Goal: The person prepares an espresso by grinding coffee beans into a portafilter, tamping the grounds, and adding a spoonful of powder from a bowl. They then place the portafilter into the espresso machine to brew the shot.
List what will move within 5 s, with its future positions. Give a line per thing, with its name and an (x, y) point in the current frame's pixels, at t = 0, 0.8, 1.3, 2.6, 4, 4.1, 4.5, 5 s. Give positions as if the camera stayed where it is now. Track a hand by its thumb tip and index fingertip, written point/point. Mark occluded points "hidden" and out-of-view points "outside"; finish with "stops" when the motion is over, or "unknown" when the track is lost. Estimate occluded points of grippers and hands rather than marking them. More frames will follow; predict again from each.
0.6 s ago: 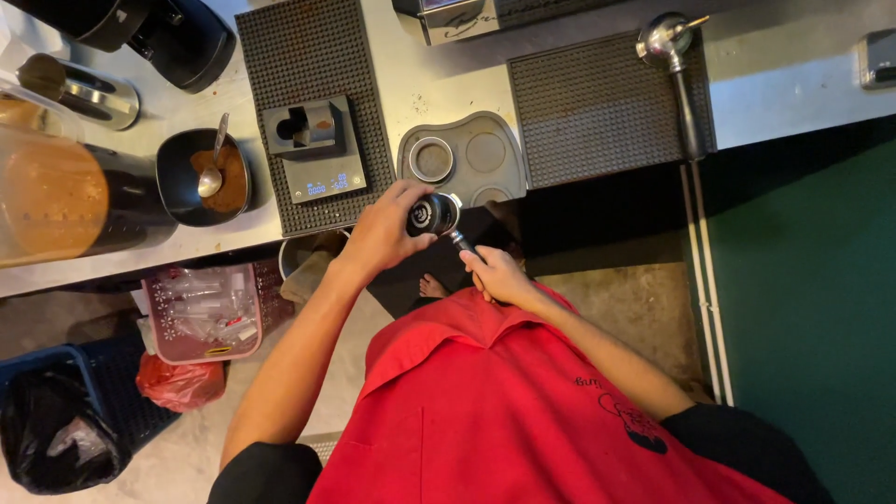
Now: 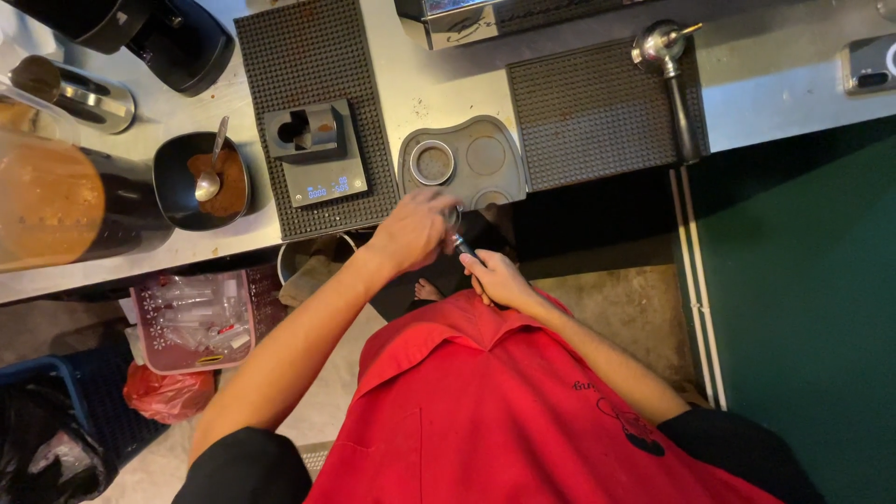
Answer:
portafilter with black handle and coffee grounds: (459, 244) (462, 246) (462, 241) (236, 67) (239, 70) (259, 83) (440, 131) (666, 90)
round black and silver coffee distributor: (444, 216) (445, 216) (487, 160) hidden hidden hidden hidden (495, 168)
left hand: (447, 245)/(446, 237) (439, 249)/(450, 246) (489, 193)/(503, 153) (312, 235)/(294, 221) (315, 236)/(299, 238) (319, 237)/(304, 240) (417, 207)/(411, 197) (651, 147)/(640, 138)
right hand: (466, 258)/(468, 277) (466, 260)/(468, 277) (468, 257)/(469, 276) (184, 64)/(207, 83) (176, 79)/(209, 66) (205, 91)/(233, 99) (419, 136)/(426, 147) (713, 79)/(689, 91)

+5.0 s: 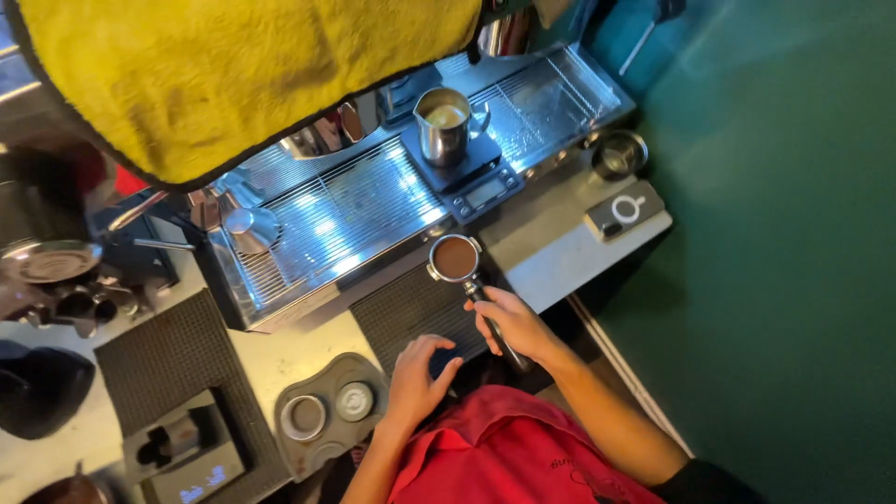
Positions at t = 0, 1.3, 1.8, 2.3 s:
portafilter with black handle and coffee grounds: (470, 286) (382, 171) (386, 157) (378, 170)
left hand: (456, 359)/(449, 349) (436, 360)/(430, 352) (463, 279)/(440, 254) (465, 225)/(431, 206)
right hand: (473, 302)/(464, 311) (368, 187)/(366, 168) (426, 186)/(377, 131) (509, 162)/(506, 141)

